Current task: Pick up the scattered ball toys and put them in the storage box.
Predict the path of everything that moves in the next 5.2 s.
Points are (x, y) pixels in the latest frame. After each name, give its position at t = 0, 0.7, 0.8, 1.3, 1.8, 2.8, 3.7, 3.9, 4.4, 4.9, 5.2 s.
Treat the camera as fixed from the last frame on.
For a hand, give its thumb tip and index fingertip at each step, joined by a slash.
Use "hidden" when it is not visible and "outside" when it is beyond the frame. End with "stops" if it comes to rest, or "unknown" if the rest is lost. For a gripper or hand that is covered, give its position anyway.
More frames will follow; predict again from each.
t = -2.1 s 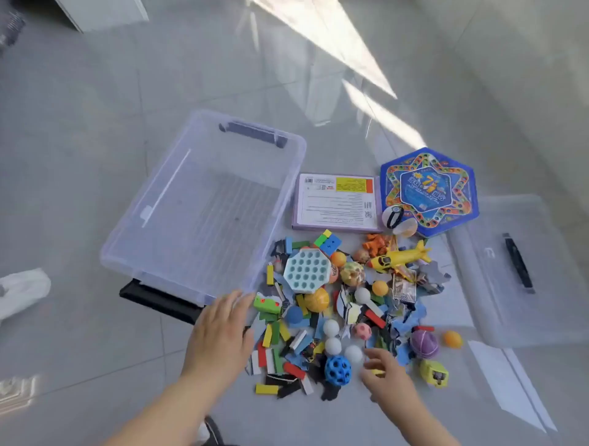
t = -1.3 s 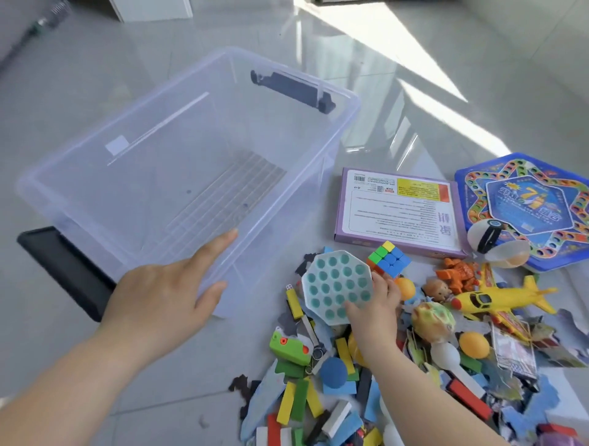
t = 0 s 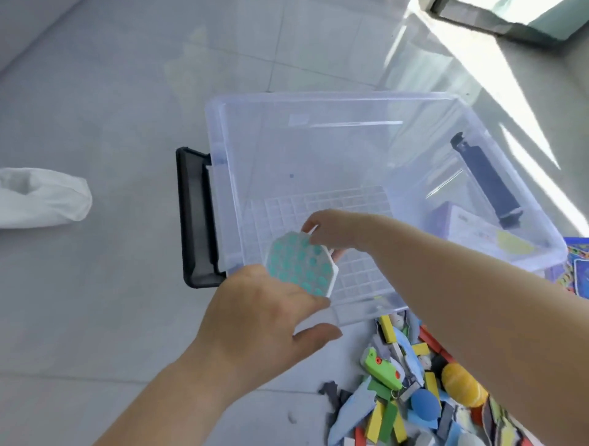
mint octagonal pop-it toy: (301, 265) (284, 288) stops
yellow mini basketball: (464, 384) (464, 384) (464, 384) (468, 395) (564, 416) (405, 289) (334, 252) stops
peach ball with black print: (459, 342) (459, 342) (459, 342) (459, 342) (456, 344) (310, 266) (349, 213) stops
small smooth blue ball: (424, 405) (424, 405) (424, 405) (424, 405) (424, 405) (424, 405) (424, 405) (424, 405) (431, 389) (440, 372) (349, 228)
pair of white ping-pong balls: outside outside outside outside outside outside outside outside outside outside (557, 413)
left hand: (338, 327)/(322, 315) (419, 382)/(431, 398) (476, 421)/(478, 436) (466, 355)/(486, 325) (478, 375)/(487, 330) (329, 280)/(328, 291) (459, 261)/(485, 274) outside/(565, 366) (380, 416)/(421, 415) (529, 437)/(525, 388) (420, 279)/(431, 237)
right hand: (318, 238)/(304, 236) (494, 379)/(499, 354) (476, 392)/(479, 345) (467, 410)/(461, 381) (541, 411)/(552, 377) (418, 265)/(408, 242) outside/(478, 416) outside/(462, 412) outside outside (536, 411)/(533, 368)

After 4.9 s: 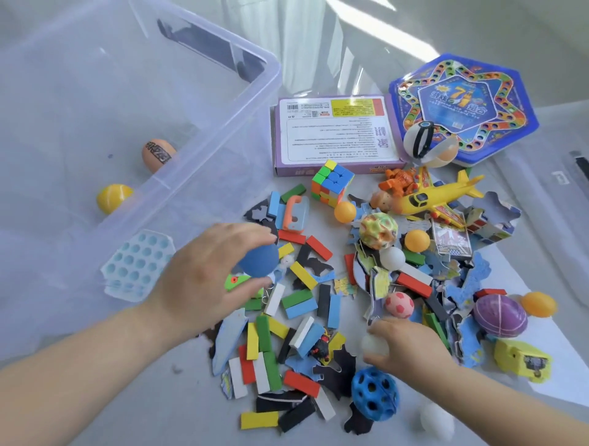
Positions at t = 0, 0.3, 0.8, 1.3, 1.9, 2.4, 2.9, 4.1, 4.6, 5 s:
small smooth blue ball: (259, 258) (91, 172) (113, 255) stops
pair of white ping-pong balls: (374, 346) (299, 237) hidden hidden hidden hidden hidden hidden hidden hidden
blue ball with holes: (375, 394) (375, 394) (375, 394) (375, 394) (370, 391) (321, 259) (36, 149) (201, 209) stops
white ping-pong ball: (437, 421) (437, 421) (437, 421) (437, 421) (437, 421) (424, 428) (216, 97) hidden hidden hidden
orange ping-pong ball: (426, 385) (426, 385) (426, 385) (426, 385) (426, 385) (430, 391) (230, 37) hidden hidden hidden
left hand: (276, 272)/(270, 230) (103, 183)/(82, 135) (47, 181)/(62, 168) (299, 273)/(308, 279) (353, 420)/(396, 369) (339, 292)/(331, 229) (61, 173)/(16, 119) (315, 228)/(316, 236) (401, 243)/(403, 202) (396, 228)/(383, 197)
right hand: (354, 343)/(354, 317) (268, 246)/(269, 208) (118, 154)/(123, 144) (391, 279)/(370, 259) outside/(384, 397) outside/(409, 414) (174, 121)/(189, 70) (459, 248)/(451, 236) (391, 351)/(388, 300) (419, 280)/(425, 273)

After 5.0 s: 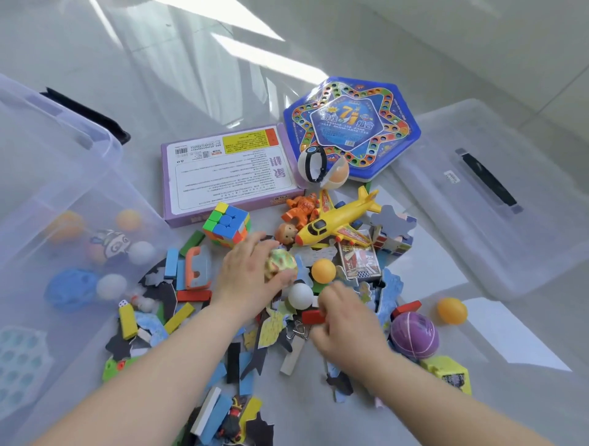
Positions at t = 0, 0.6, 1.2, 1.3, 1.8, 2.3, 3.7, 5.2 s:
multicolored dimpled ball: (280, 265) (266, 252) outside outside (14, 354) stops
small pink spotted ball: hidden hidden (54, 172) (83, 218) (79, 283) stops
orange ping-pong ball: (323, 270) (325, 261) outside outside outside hidden hidden hidden
orange ping-pong ball: (246, 255) (246, 255) (246, 255) (246, 255) (246, 255) (246, 255) hidden outside
orange ping-pong ball: (452, 311) (452, 311) (452, 311) (452, 311) (452, 311) (452, 311) (462, 296) outside
left hand: (293, 265)/(278, 232) (273, 265)/(260, 214) outside outside outside (99, 247)/(125, 252) (248, 281)/(254, 260) outside
right hand: (321, 321)/(325, 311) (312, 265)/(312, 235) outside outside outside (266, 299)/(258, 266) (463, 296)/(486, 272) outside

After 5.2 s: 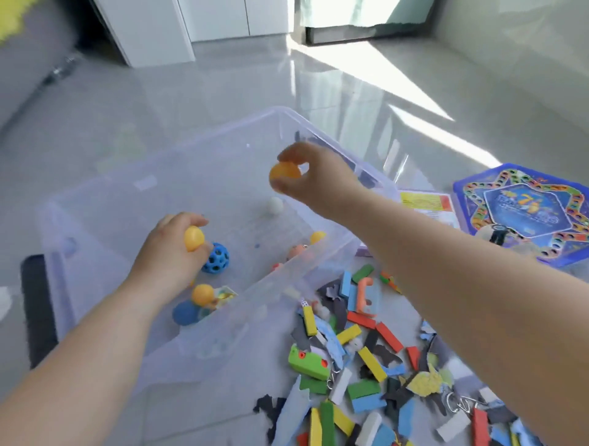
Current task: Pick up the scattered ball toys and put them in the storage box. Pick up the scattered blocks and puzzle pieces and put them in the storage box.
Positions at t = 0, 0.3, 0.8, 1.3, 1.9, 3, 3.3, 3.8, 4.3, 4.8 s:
orange ping-pong ball: (193, 238) (214, 278) hidden hidden hidden hidden hidden hidden hidden hidden
orange ping-pong ball: (284, 176) (283, 231) hidden hidden hidden hidden hidden hidden hidden hidden
purple mini basketball: hidden hidden hidden outside (558, 319) (315, 279) (261, 270) stops
light blue puzzle piece with blocks: (294, 411) (294, 411) (294, 411) (294, 411) (294, 411) (294, 411) (294, 411) (294, 411) (295, 386) (281, 368)
handful of black, white and blue blocks: hidden hidden hidden hidden hidden outside outside outside (381, 436) (357, 389)
left hand: (204, 239)/(203, 212) (215, 255)/(205, 225) (407, 321)/(406, 323) (400, 384)/(374, 371) (376, 347)/(370, 332) (260, 284)/(273, 249) (303, 377)/(313, 330) (322, 436)/(317, 351) (306, 395)/(301, 359) (296, 368)/(288, 368)
right hand: (271, 171)/(274, 152) (277, 194)/(283, 181) (563, 398)/(577, 367) outside (531, 330)/(565, 291) (315, 216)/(315, 186) (361, 348)/(359, 314) outside/(344, 414) outside/(377, 437) (355, 383)/(357, 374)

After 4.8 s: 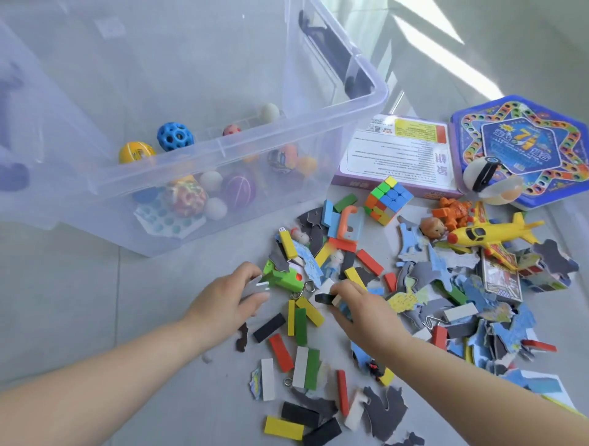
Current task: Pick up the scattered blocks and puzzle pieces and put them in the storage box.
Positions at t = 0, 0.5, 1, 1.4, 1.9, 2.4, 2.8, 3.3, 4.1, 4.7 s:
light blue puzzle piece with blocks: (255, 287) (123, 95) hidden hidden hidden hidden hidden hidden hidden hidden
handful of black, white and blue blocks: (333, 302) (276, 46) hidden hidden hidden hidden hidden hidden hidden hidden
black block: (269, 327) (269, 327) (269, 327) (269, 327) (269, 327) (250, 301) (202, 210) hidden hidden hidden
green toy with yellow block and puzzle pieces: (283, 276) (283, 276) (283, 276) (283, 276) (283, 276) (286, 256) (309, 239) (320, 88) (284, 192) (284, 192)
narrow black puzzle piece: (242, 337) (242, 337) (242, 337) (242, 337) (242, 337) (242, 337) (242, 337) (242, 337) (237, 357) (256, 321)
left hand: (271, 288)/(263, 286) (133, 97)/(129, 93) (127, 92)/(136, 85) (278, 356)/(282, 320) (256, 356)/(263, 298) (234, 312)/(236, 308) (192, 224)/(185, 205) (139, 128)/(125, 119) (219, 413)/(249, 346) (245, 355)/(239, 331)
right hand: (330, 304)/(332, 295) (277, 44)/(282, 33) (275, 84)/(268, 73) (317, 293)/(312, 245) (276, 293)/(286, 237) (281, 262)/(285, 219) (310, 247)/(301, 211) (281, 90)/(292, 12) (302, 148)/(295, 111) (274, 394)/(282, 318)

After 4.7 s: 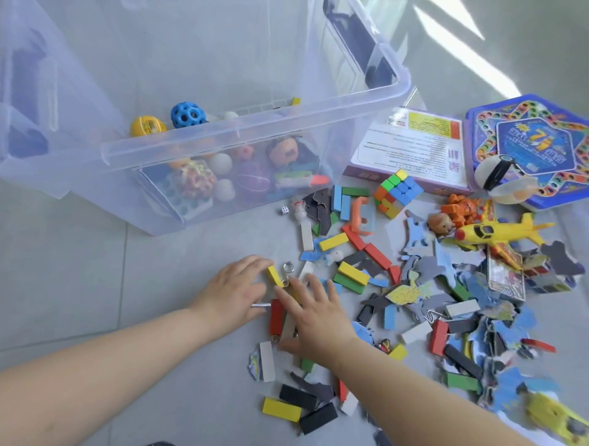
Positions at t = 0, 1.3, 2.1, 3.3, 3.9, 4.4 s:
narrow black puzzle piece: (260, 304) (196, 138) hidden hidden hidden hidden
handful of yellow, green and white blocks: (290, 308) (331, 272) (280, 20) hidden hidden hidden
handful of black and green blocks: (307, 406) (307, 406) hidden (306, 389) (302, 310) (333, 211)
red block: (277, 317) (277, 317) (277, 317) (277, 317) (267, 271) (251, 286)
yellow block: (282, 410) (282, 410) (282, 410) (282, 410) (269, 348) (269, 349)
left hand: (247, 337)/(243, 314) (215, 143)/(214, 134) (214, 218)/(227, 217) (244, 404)/(273, 357) (272, 345)/(279, 298) (269, 300)/(261, 279)
right hand: (274, 376)/(285, 304) (328, 328)/(308, 283) (300, 82)/(304, 32) (313, 437)/(301, 351) (323, 335)/(318, 305) (318, 232)/(329, 204)

